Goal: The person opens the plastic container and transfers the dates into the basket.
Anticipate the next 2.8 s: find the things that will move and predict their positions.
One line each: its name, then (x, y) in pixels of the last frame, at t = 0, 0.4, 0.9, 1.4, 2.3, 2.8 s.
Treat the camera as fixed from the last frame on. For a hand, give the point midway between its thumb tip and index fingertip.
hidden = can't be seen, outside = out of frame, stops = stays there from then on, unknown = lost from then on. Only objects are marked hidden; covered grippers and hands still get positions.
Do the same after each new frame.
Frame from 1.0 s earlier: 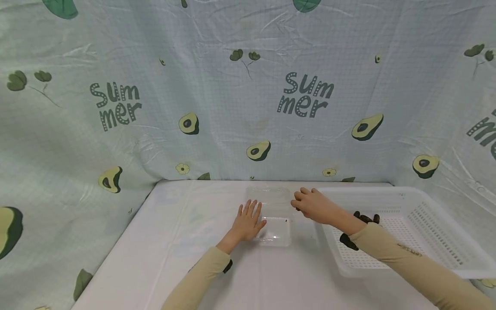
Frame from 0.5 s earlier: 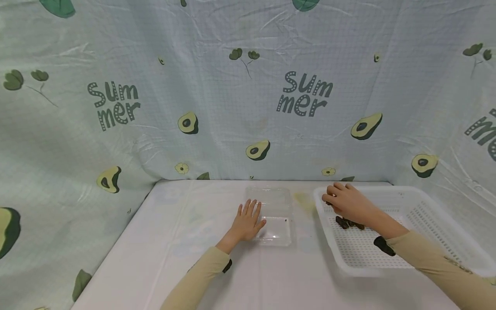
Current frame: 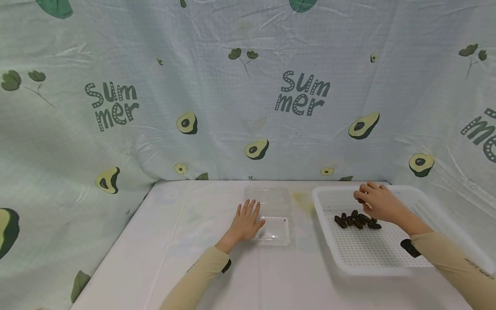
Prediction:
dark brown date: (360, 201) (366, 205) (370, 213) (366, 220) stops
right hand: (358, 202) (365, 208) (368, 214) (368, 216) (368, 216) (356, 210)

